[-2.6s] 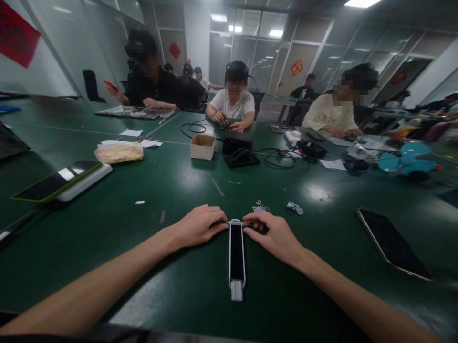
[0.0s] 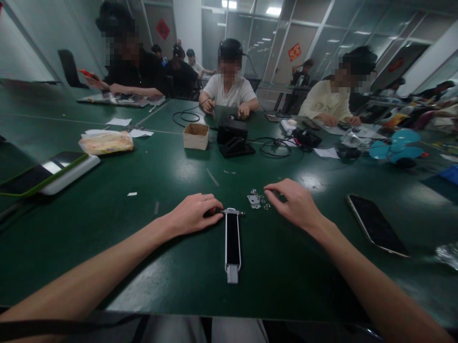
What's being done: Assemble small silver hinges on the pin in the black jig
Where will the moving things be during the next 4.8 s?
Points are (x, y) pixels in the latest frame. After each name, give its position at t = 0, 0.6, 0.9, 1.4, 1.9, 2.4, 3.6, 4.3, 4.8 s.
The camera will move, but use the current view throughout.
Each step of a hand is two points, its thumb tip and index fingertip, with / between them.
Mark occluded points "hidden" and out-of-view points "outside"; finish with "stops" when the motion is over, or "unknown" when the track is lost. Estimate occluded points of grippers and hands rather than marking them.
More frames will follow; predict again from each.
left hand: (220, 216)/(222, 212) (220, 217)/(223, 211) (220, 217)/(223, 211) (220, 217)/(222, 212) (220, 217)/(221, 209) (220, 219)/(222, 211) (236, 219)/(234, 213) (220, 212)/(221, 209) (216, 215)/(216, 213)
right hand: (267, 193)/(263, 191) (267, 197)/(262, 197) (261, 200)/(262, 202) (260, 200)/(257, 201) (261, 200)/(258, 201) (264, 200)/(260, 199) (237, 214)/(247, 217) (246, 211)/(245, 210) (247, 216)/(247, 216)

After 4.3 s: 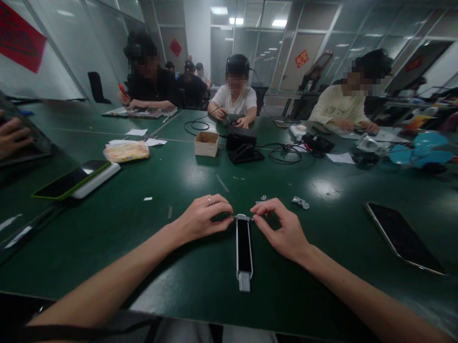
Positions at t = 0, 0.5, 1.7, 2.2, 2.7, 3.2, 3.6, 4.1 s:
right hand: (257, 217)/(256, 216) (257, 223)/(258, 222) (254, 221)/(253, 222) (254, 221)/(252, 222) (255, 222)/(252, 222) (279, 204)/(277, 207) (287, 208)/(281, 209) (288, 211)/(281, 211)

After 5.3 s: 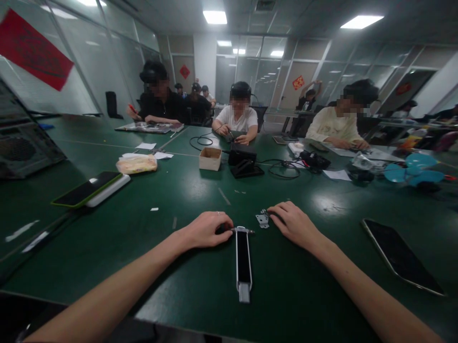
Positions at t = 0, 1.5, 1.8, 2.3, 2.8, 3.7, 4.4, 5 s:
left hand: (231, 235)/(233, 232) (231, 235)/(231, 232) (231, 235)/(231, 233) (235, 234)/(231, 225) (247, 241)/(243, 239) (227, 228)/(226, 228) (225, 230)/(226, 231) (226, 232)/(228, 232)
right hand: (272, 216)/(267, 213) (268, 222)/(265, 223) (258, 230)/(255, 231) (258, 230)/(254, 231) (250, 240)/(245, 242) (258, 233)/(250, 231) (256, 236)/(254, 234) (256, 235)/(255, 235)

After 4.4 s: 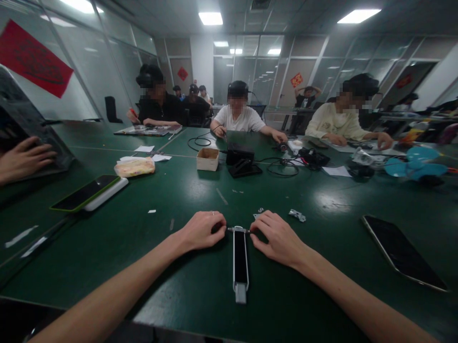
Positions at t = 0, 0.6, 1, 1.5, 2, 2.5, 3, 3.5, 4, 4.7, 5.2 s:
black and silver jig with pin: (240, 261) (240, 261) (241, 263) (241, 261) (242, 262) (243, 262) (242, 261) (244, 262) (242, 264) (243, 263) (250, 262)

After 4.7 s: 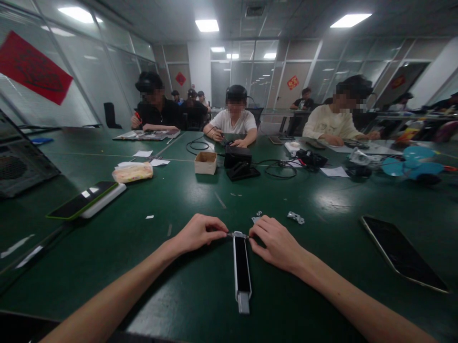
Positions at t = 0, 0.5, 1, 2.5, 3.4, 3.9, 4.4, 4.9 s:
black and silver jig with pin: (242, 269) (248, 267) (259, 269) (237, 264) (240, 265) stops
left hand: (227, 236)/(229, 235) (225, 238)/(229, 241) (228, 247)/(233, 252) (228, 229)/(226, 229) (229, 236)/(229, 234) stops

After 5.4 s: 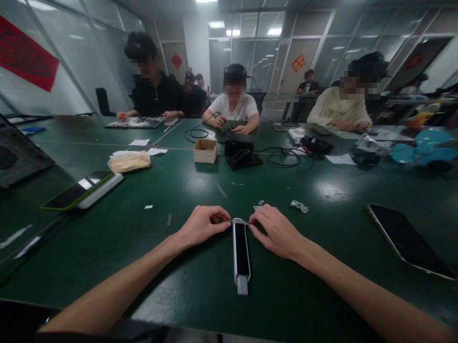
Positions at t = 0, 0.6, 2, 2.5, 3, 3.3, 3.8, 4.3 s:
right hand: (251, 226)/(250, 225) (254, 221)/(254, 219) (281, 214)/(277, 214) (282, 216)/(280, 216) (284, 216)/(281, 218) (286, 215)/(283, 219) (287, 220)/(289, 227) (285, 228)/(283, 229)

